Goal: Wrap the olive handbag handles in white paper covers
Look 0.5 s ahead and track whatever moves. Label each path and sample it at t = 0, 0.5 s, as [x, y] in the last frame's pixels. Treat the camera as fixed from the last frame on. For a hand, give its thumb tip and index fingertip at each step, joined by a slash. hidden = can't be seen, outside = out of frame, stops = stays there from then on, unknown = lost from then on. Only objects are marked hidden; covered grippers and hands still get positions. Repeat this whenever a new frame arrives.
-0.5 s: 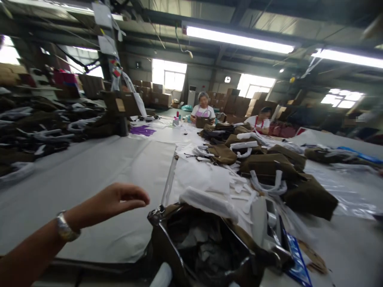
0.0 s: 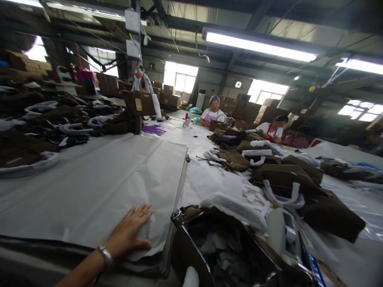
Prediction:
large white paper sheet: [105, 190] [97, 194]
left hand: [146, 244]/[153, 212] [144, 226]/[151, 213]

